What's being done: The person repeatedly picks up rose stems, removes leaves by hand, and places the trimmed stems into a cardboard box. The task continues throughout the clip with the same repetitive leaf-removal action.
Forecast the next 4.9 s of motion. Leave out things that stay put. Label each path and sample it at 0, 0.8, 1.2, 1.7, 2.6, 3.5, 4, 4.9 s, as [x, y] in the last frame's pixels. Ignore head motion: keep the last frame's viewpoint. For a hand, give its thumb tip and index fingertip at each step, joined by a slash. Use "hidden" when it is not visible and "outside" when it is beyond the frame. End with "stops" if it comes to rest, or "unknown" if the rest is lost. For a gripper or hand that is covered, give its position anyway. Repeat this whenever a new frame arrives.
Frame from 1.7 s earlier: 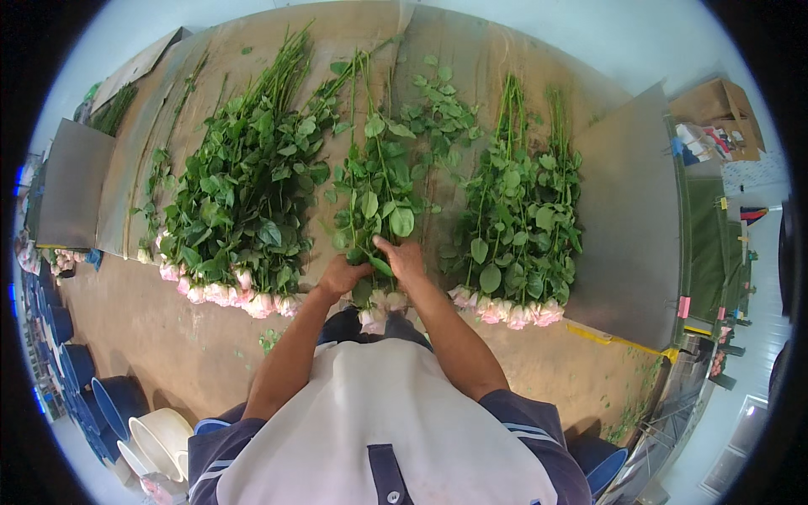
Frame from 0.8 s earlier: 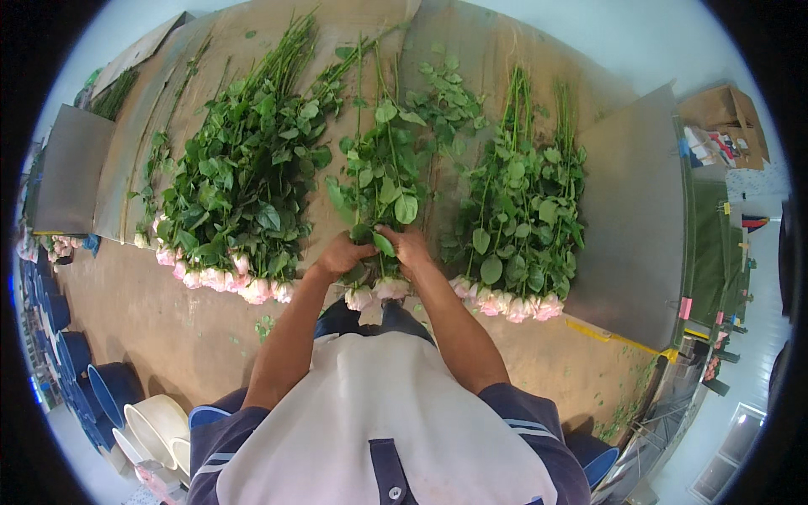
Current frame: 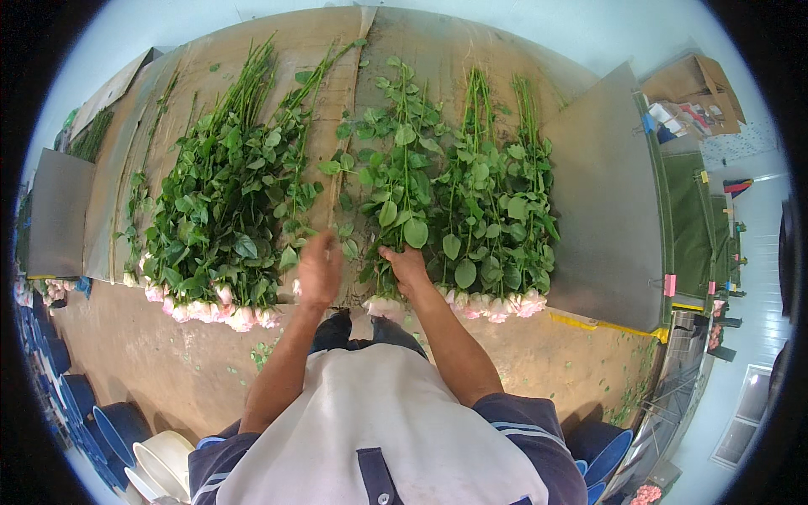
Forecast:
small bunch of pale pink roses: [399, 196] [398, 201] [401, 190] [397, 193] [425, 191] [650, 211] hidden hidden
pink rose with leafy stem: [298, 196] [298, 196] [298, 196] [298, 196] [298, 196] [298, 196] [298, 196] [417, 197]
left hand: [340, 251]/[328, 229] [386, 269]/[370, 251] [389, 268]/[378, 252] [391, 273]/[383, 255] [286, 241]/[284, 230] [271, 232]/[264, 224] [250, 240]/[243, 235] [255, 256]/[253, 248]
right hand: [382, 248]/[392, 242] [403, 246]/[402, 257] [398, 248]/[403, 258] [389, 248]/[397, 256] [407, 251]/[413, 266] [654, 261]/[663, 252] [455, 298]/[451, 285] [408, 230]/[411, 232]

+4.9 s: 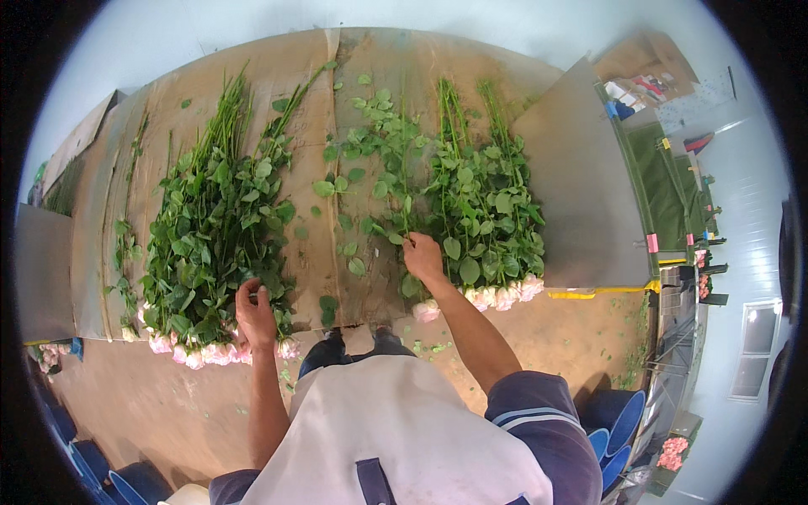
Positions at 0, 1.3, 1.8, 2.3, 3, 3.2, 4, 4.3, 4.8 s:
pink rose with leafy stem: hidden hidden hidden [270, 218] [338, 205] [355, 208] [368, 205] [377, 204] [391, 198]
pale pink rose with leafy stem: hidden hidden hidden hidden [330, 209] [347, 212] [349, 213] [352, 217] [325, 216]
pink rose with leafy stem: hidden hidden hidden hidden [325, 218] [342, 217] [340, 217] [341, 220] [315, 221]
left hand: [261, 290]/[257, 283] [261, 292]/[243, 279] [218, 297]/[198, 281] [197, 293]/[185, 276] [292, 278]/[284, 265] [337, 272]/[323, 261] [347, 256]/[343, 249] [346, 253]/[349, 244] [337, 263]/[328, 257]
right hand: [403, 241]/[406, 242] [359, 269]/[357, 258] [260, 236]/[271, 235] [246, 265]/[261, 260] [338, 241]/[340, 233] [369, 248]/[380, 234] [377, 241]/[373, 246] [384, 247]/[376, 259] [393, 261]/[388, 265]

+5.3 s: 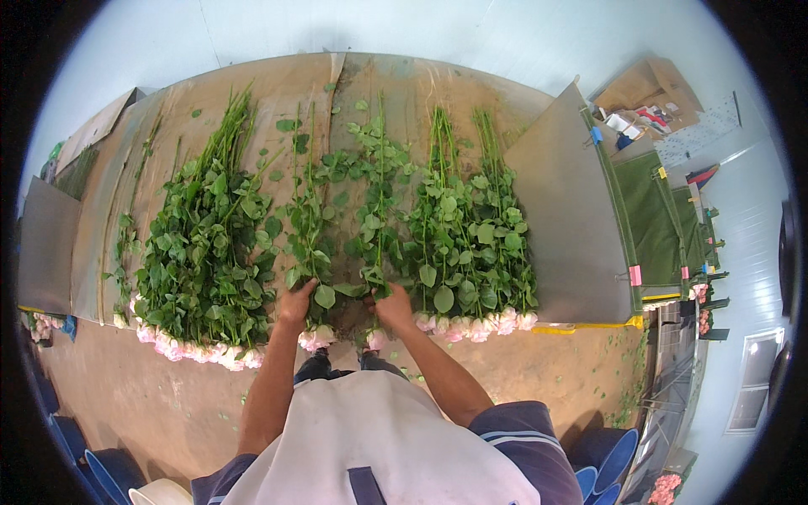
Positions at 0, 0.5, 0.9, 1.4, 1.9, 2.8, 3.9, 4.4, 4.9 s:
pale pink rose with leafy stem: [311, 227] [324, 233] [321, 237] [338, 232] [337, 234] [331, 234] [339, 233] [350, 226] [444, 236]
pink rose with leafy stem: [300, 227] [315, 233] [313, 238] [316, 236] [322, 236] [318, 236] [319, 235] [301, 232] [300, 233]
left hand: [314, 281]/[306, 273] [327, 284]/[325, 278] [323, 283]/[321, 276] [320, 277]/[326, 273] [325, 279]/[331, 277] [318, 284]/[318, 284] [319, 284]/[314, 282] [298, 283]/[298, 277] [300, 278]/[304, 273]
right hand: [376, 298]/[378, 286] [378, 291]/[391, 281] [346, 270]/[353, 260] [343, 266]/[347, 269] [340, 273]/[345, 275] [334, 275]/[341, 278] [336, 274]/[343, 276] [348, 261]/[350, 261] [443, 261]/[458, 252]

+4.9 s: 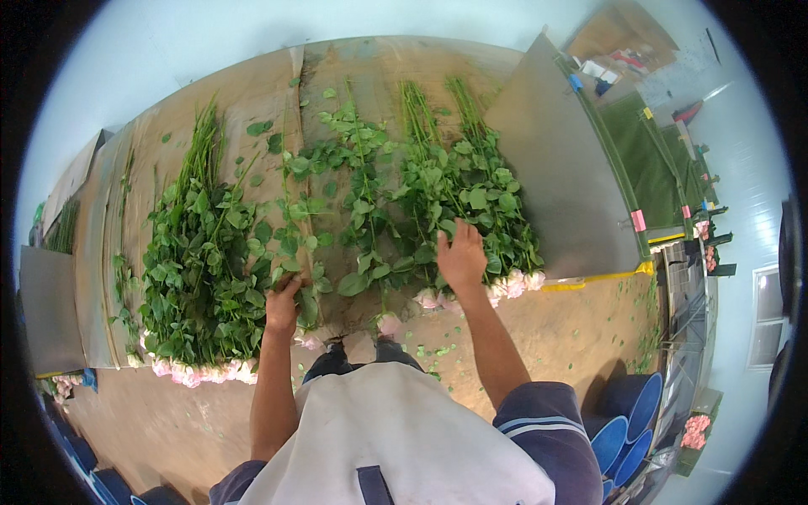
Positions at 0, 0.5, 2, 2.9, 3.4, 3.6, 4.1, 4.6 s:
pale pink rose with leafy stem: [436, 208] [460, 198] hidden hidden hidden hidden hidden hidden
long-stemmed pink rose: hidden hidden [202, 215] [230, 257] [275, 238] [289, 234] [326, 217] [668, 165]
long-stemmed pale pink rose: hidden hidden hidden [301, 230] [309, 221] [321, 218] [347, 213] [678, 169]
left hand: [299, 278]/[302, 272] [390, 272]/[393, 263] [200, 296]/[197, 284] [252, 284]/[235, 280] [291, 283]/[284, 271] [305, 277]/[300, 269] [305, 270]/[309, 266] [255, 291]/[259, 290]
right hand: [439, 234]/[453, 222] [469, 222]/[465, 218] [356, 282]/[355, 273] [278, 266]/[279, 270] [312, 274]/[317, 282] [326, 275]/[326, 283] [334, 277]/[335, 275] [672, 228]/[672, 199]

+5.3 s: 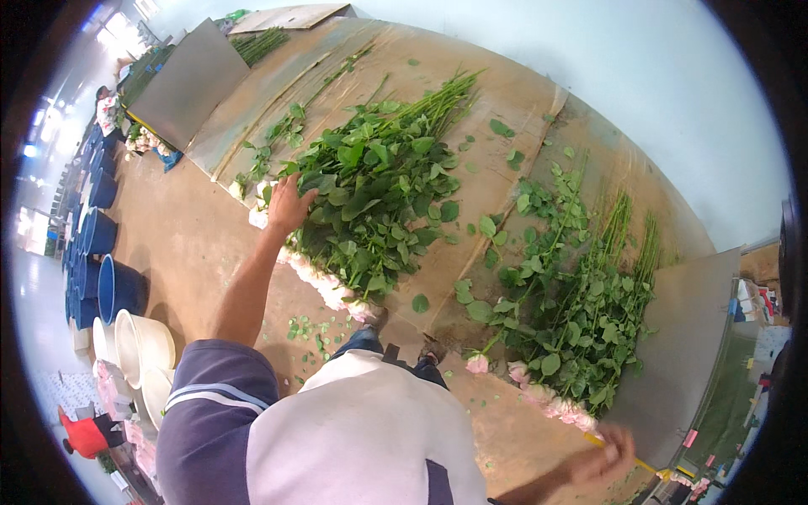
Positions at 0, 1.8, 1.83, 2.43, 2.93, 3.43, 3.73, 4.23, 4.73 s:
large bunch of pink roses: hidden [508, 265] [508, 258] [491, 235] [480, 254] [488, 246] stops
single pale pink rose: hidden hidden hidden hidden [418, 221] [295, 141] [310, 138] stops
left hand: [314, 194]/[298, 175] [366, 194]/[360, 159] [365, 194]/[360, 159] [465, 274]/[455, 270] [395, 233]/[405, 236] [282, 170]/[285, 165] [314, 171]/[309, 163] [318, 154]/[327, 153] [453, 226]/[446, 208]
right hand: [611, 437]/[617, 419] [504, 261]/[510, 259] [501, 259]/[510, 258] [470, 279]/[480, 278] [493, 289]/[500, 291] [451, 262]/[475, 244] [451, 274]/[471, 259] [494, 310]/[515, 308] [498, 292]/[504, 289]

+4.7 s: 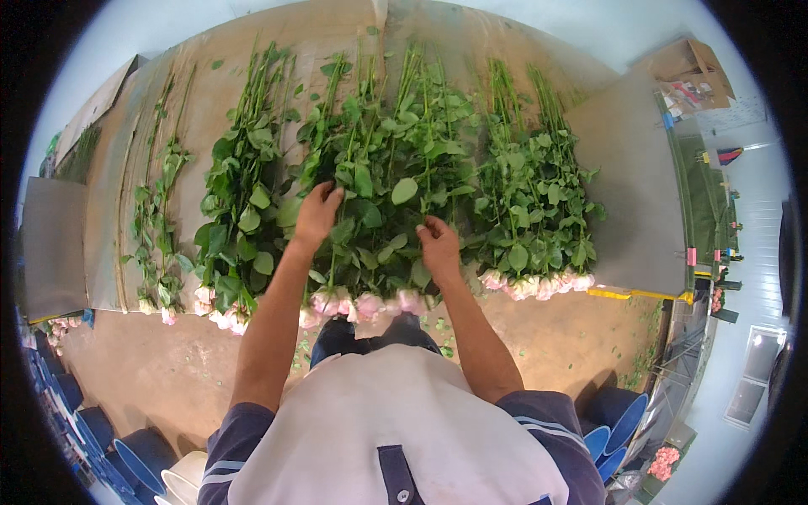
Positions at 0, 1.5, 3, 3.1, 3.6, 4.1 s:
left hand: [338, 196]/[321, 181] [412, 259]/[410, 251] [408, 252]/[398, 239] stops
right hand: [421, 225]/[425, 217] [421, 223]/[415, 226] [417, 228]/[415, 224] [416, 228]/[414, 223] [408, 228]/[409, 225] [406, 228]/[407, 223]

